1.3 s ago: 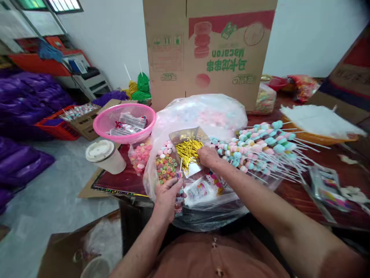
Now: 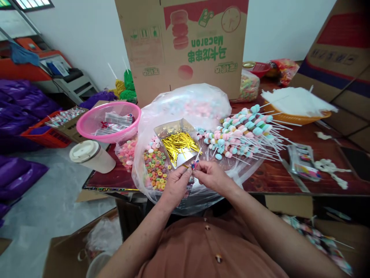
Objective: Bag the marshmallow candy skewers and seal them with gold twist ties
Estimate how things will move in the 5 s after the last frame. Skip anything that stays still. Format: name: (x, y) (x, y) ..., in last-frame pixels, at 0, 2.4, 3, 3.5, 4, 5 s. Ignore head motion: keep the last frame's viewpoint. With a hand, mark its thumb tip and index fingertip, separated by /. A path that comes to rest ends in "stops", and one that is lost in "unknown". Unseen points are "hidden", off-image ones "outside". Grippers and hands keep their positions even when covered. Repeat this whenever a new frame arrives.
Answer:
clear printed candy bag: hidden hidden (200, 171) (191, 164) (191, 162) (180, 158)
right hand: (191, 171)/(199, 176) (258, 185)/(255, 176) (206, 169)/(208, 172) (200, 157)/(200, 162) (204, 159)/(210, 170) (235, 137)/(235, 139)

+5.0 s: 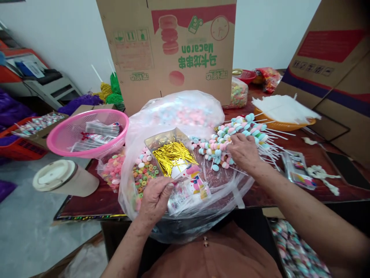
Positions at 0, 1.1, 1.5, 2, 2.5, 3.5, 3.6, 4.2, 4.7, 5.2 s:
clear printed candy bag: (176, 179) (193, 197) (196, 201) (206, 204) (186, 230) (192, 226) (192, 228) (171, 229) (151, 202) (153, 204)
pink marshmallow skewer: (223, 144) (233, 192) (219, 200) (209, 205) (185, 233) (192, 230) (191, 232) (168, 231) (151, 204) (153, 207)
left hand: (171, 186)/(176, 183) (193, 196)/(189, 203) (212, 216)/(205, 198) (224, 216)/(217, 211) (197, 215)/(193, 224) (198, 216)/(198, 224) (202, 219)/(203, 230) (186, 224)/(181, 234) (154, 196)/(158, 198) (158, 187)/(159, 187)
right hand: (233, 149)/(232, 150) (274, 193)/(257, 190) (253, 198)/(243, 202) (231, 201)/(231, 206) (210, 197)/(211, 202) (194, 210)/(196, 219) (193, 206)/(196, 216) (188, 215)/(188, 220) (175, 169)/(178, 176) (178, 169)/(178, 173)

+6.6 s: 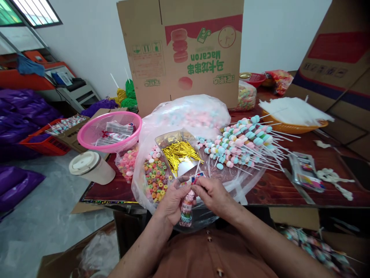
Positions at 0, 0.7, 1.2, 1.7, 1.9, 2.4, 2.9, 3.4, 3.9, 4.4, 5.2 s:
clear printed candy bag: (187, 205) (188, 173) (245, 175) outside hidden hidden hidden hidden hidden hidden hidden
pink marshmallow skewer: (187, 205) (188, 173) (245, 175) outside hidden hidden hidden hidden hidden hidden hidden
clear printed candy bag: hidden hidden hidden (195, 178) (201, 185) (188, 177) (199, 176) (184, 170) (192, 178) (202, 191) (208, 198)
blue marshmallow skewer: hidden hidden hidden hidden hidden hidden hidden (217, 154) (226, 170) (225, 187) (224, 199)
left hand: (194, 186)/(189, 179) (193, 187)/(198, 192) (218, 196)/(216, 192) (198, 175)/(195, 175) (198, 174)/(196, 173) (187, 170)/(187, 172) (201, 179)/(199, 182) (182, 173)/(187, 171) (192, 178)/(197, 176) (221, 203)/(214, 192) (233, 220)/(224, 207)
right hand: (194, 185)/(197, 195) (192, 190)/(196, 195) (244, 192)/(246, 190) outside (273, 194)/(265, 185) (197, 174)/(199, 171) (209, 165)/(214, 178) (238, 154)/(231, 152) (270, 171)/(255, 165) (259, 184)/(242, 183) (250, 194)/(240, 190)

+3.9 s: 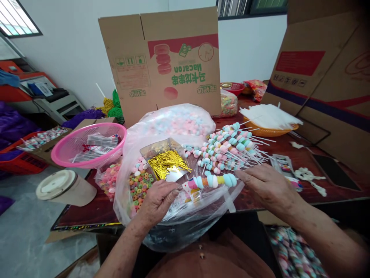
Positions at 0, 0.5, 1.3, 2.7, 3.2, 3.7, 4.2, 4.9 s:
clear printed candy bag: (176, 193) (188, 205) (193, 213) (186, 208) (193, 213) (175, 184) (171, 196) (176, 193)
blue marshmallow skewer: (210, 181) (210, 199) (210, 212) (190, 207) (195, 214) (177, 184) (172, 197) (176, 194)
left hand: (176, 193)/(181, 190) (207, 217)/(201, 205) (219, 235)/(210, 221) (197, 223)/(194, 209) (212, 247)/(212, 208) (172, 185)/(168, 186) (151, 175)/(166, 180) (167, 173)/(179, 184)
right hand: (250, 180)/(236, 174) (241, 193)/(226, 194) (233, 204)/(224, 201) (218, 208)/(221, 214) (218, 207)/(219, 211) (203, 198)/(204, 210) (204, 207)/(201, 213) (200, 209)/(198, 216)

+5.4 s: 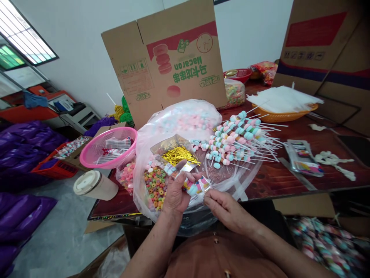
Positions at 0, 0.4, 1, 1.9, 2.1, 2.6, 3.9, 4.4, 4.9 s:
clear printed candy bag: (184, 179) (187, 184) (180, 179) (200, 195) (194, 201) (192, 214) hidden (158, 212) (170, 208)
blue marshmallow skewer: (185, 181) (186, 183) (179, 178) (199, 197) (194, 203) (191, 217) hidden (158, 214) (170, 210)
gold twist tie: hidden hidden hidden hidden hidden hidden hidden (182, 162) (169, 188)
left hand: (183, 170)/(184, 162) (178, 167)/(187, 174) (197, 175)/(204, 183) (209, 200)/(207, 202) (201, 185)/(205, 194) (206, 199)/(206, 211) (190, 215)/(193, 212) (160, 194)/(160, 195) (172, 190)/(174, 189)
right hand: (206, 198)/(212, 211) (211, 198)/(210, 205) (204, 193)/(203, 197) (214, 191)/(215, 196) (214, 180)/(211, 171) (201, 187)/(203, 195) (194, 212)/(201, 222) (184, 164)/(184, 167) (172, 191)/(178, 197)

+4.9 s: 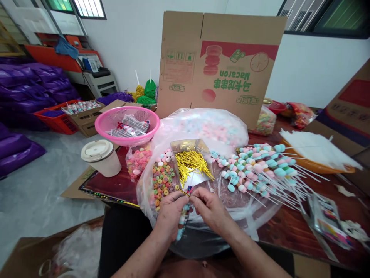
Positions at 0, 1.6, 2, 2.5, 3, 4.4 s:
clear printed candy bag: (184, 216) (200, 199) (204, 190) (237, 208) hidden hidden
blue marshmallow skewer: (183, 219) (200, 199) (204, 190) (237, 208) hidden hidden
gold twist tie: (188, 194) (199, 222) (203, 210) hidden hidden hidden
clear printed candy bag: hidden hidden hidden (216, 210) (216, 201) (232, 185)
left hand: (191, 197)/(191, 196) (172, 176)/(198, 190) (206, 214)/(206, 232) (220, 231)/(214, 232) (207, 192)/(201, 189) (212, 190)/(214, 188)
right hand: (192, 199)/(195, 208) (211, 219)/(211, 232) (201, 216)/(207, 225) (237, 227)/(232, 217) outside (294, 180)/(288, 183)

